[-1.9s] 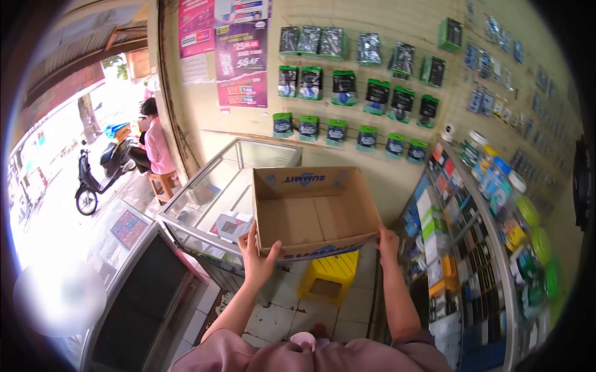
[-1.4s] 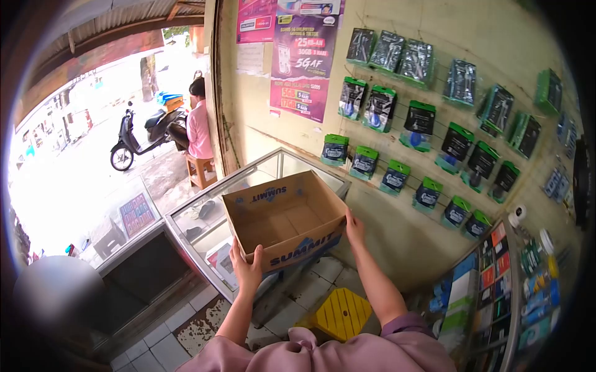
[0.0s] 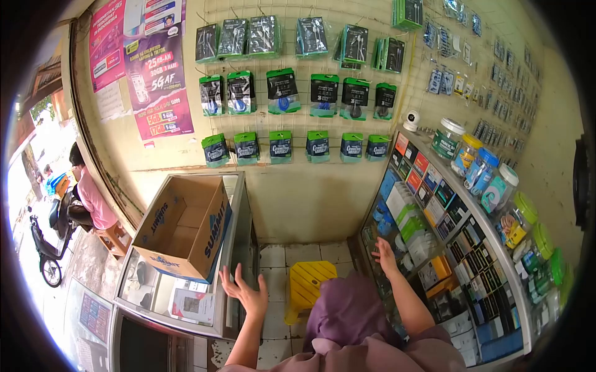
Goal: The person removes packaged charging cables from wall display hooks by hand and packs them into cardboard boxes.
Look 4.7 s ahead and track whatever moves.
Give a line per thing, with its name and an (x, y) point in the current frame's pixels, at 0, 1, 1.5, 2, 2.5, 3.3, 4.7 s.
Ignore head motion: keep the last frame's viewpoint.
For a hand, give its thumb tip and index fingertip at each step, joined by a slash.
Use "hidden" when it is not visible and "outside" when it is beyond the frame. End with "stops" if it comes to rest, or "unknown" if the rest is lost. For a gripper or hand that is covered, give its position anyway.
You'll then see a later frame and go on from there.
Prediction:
bunch of green-black cable packs: (410, 12) (410, 12) (410, 12) (421, 3) outside (232, 64) (180, 184)
left hand: (258, 279)/(236, 267) (357, 78)/(357, 68) (406, 4)/outside (421, 1)/outside outside (240, 76)/(208, 74) (175, 187)/(174, 196)
right hand: (381, 241)/(378, 237) (389, 62)/(390, 61) (425, 11)/(428, 14) (426, 2)/(424, 7) outside (241, 53)/(230, 47) (196, 162)/(188, 154)

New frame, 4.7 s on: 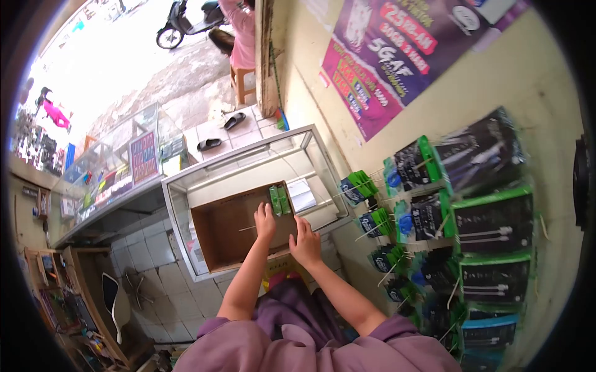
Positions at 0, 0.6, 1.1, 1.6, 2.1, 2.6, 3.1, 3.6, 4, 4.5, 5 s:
bunch of green and teal cable packs: hidden hidden hidden hidden hidden hidden hidden outside (239, 233) (241, 212) (266, 203)
left hand: (268, 206)/(263, 204) (431, 346)/(433, 340) unknown
right hand: (292, 236)/(297, 217) (415, 354)/(426, 341) unknown

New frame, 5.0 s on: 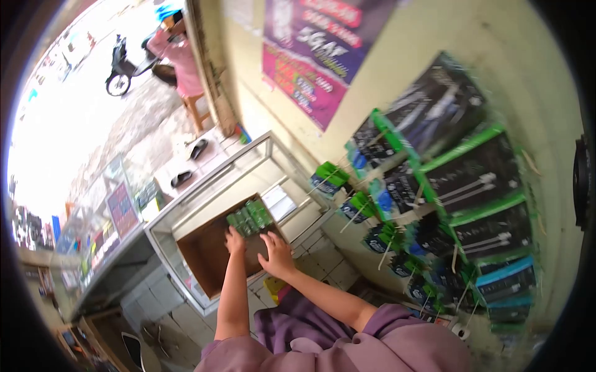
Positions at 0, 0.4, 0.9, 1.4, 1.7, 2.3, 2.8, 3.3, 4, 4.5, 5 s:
bunch of green-black cable packs: (470, 177) (470, 177) (480, 176) (485, 183) (500, 203) (488, 196) (485, 232) (257, 286) (220, 233) stops
left hand: (231, 224)/(227, 228) (302, 252)/(295, 240) (484, 175)/(470, 146) (485, 159)/(459, 155) (501, 167)/(465, 169) (511, 168)/(476, 159) (490, 199)/(470, 170) (249, 300)/(221, 267) (215, 236)/(215, 235) (250, 259)/(242, 251) (486, 260)/(494, 231)
right hand: (260, 255)/(263, 235) (364, 286)/(374, 265) (464, 222)/(502, 206) (479, 243)/(519, 223) (502, 274)/(547, 246) (506, 236)/(511, 203) (494, 288)/(520, 223) (270, 311)/(274, 260) (221, 245)/(224, 227) (289, 267)/(291, 250) (495, 291)/(520, 276)

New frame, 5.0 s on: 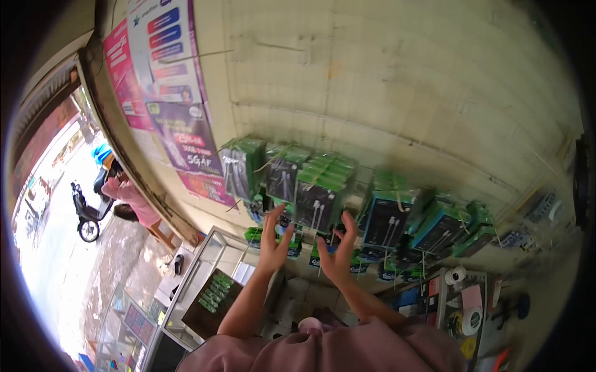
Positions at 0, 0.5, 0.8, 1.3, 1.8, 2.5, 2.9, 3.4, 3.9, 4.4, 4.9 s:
bunch of green-black cable packs: (317, 202) (306, 204) (288, 237) (210, 298) (201, 316) (205, 310) (200, 310) stops
bunch of green-black cable packs: hidden (325, 189) (325, 189) (325, 189) (325, 189) (325, 189) (325, 189) (325, 189) (324, 185) (310, 212) (252, 267)
left hand: (289, 227)/(284, 210) (293, 205)/(290, 198) (267, 230)/(263, 214) (211, 308)/(195, 301) (199, 322)/(200, 323) (198, 314)/(200, 317) (227, 285)/(223, 281) (304, 224)/(298, 206) (317, 183)/(311, 181) (293, 204)/(291, 205) (233, 258)/(225, 250)
right hand: (322, 238)/(343, 216) (314, 233)/(343, 206) (297, 270)/(322, 223) (219, 309)/(215, 287) (199, 322)/(199, 309) (206, 310)/(198, 299) (253, 282)/(250, 274) (321, 243)/(325, 229) (323, 201)/(351, 181) (318, 224)/(344, 198) (257, 268)/(274, 225)

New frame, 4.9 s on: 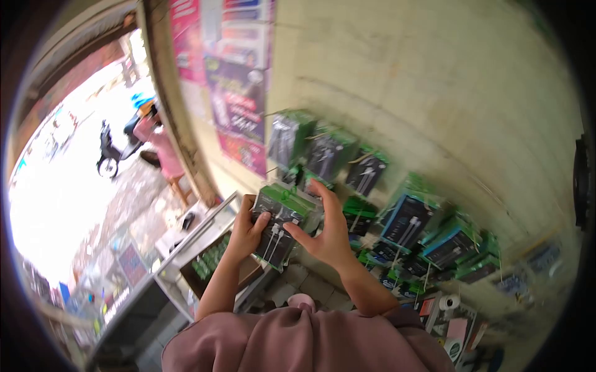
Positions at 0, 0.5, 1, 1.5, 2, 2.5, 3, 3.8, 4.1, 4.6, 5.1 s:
bunch of green-black cable packs: (282, 223) (201, 267) (192, 266) stops
thin bunch of green-black cable packs: (367, 171) (367, 171) (367, 171) (367, 171) (367, 171) (367, 171) (366, 169) (347, 188) (329, 199) (246, 242) (243, 259)
left hand: (267, 210)/(261, 201) (202, 275)/(190, 275) (195, 267)/(187, 267) (193, 272)/(186, 271) (230, 252)/(224, 245) (326, 220)/(327, 210) (365, 175)/(355, 155) (346, 176)/(339, 172) (326, 182)/(320, 181) (246, 244)/(229, 237) (244, 260)/(240, 262)
right hand: (292, 222)/(321, 185) (205, 270)/(213, 262) (194, 268)/(199, 265) (197, 275)/(195, 262) (246, 255)/(244, 250) (340, 234)/(342, 227) (368, 181)/(390, 171) (356, 183)/(379, 167) (339, 194)/(357, 183) (250, 243)/(255, 232) (243, 264)/(245, 257)

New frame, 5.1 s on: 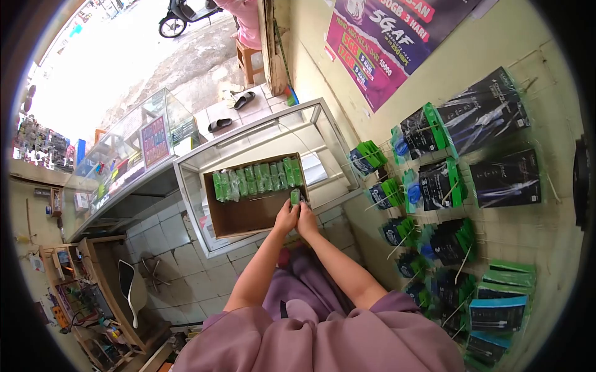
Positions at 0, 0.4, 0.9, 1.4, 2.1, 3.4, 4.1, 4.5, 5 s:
bunch of teal-edged black cable packs: (497, 314) (497, 314) (497, 314) (501, 313) (450, 344) (288, 200) (288, 204) (288, 204) (302, 229)
left hand: (297, 204)/(289, 200) (302, 206)/(294, 198) (459, 318)/(472, 312) (502, 320)/(511, 295) (453, 356)/(460, 316) (286, 204)/(279, 209) (284, 207)/(276, 206) (282, 210)/(273, 208) (330, 260)/(330, 252)
right hand: (294, 210)/(301, 201) (314, 226)/(314, 216) (460, 337)/(473, 333) (499, 329)/(510, 319) outside/(499, 358) (287, 213)/(301, 200) (313, 244)/(321, 230) (293, 222)/(298, 208) (374, 280)/(384, 271)

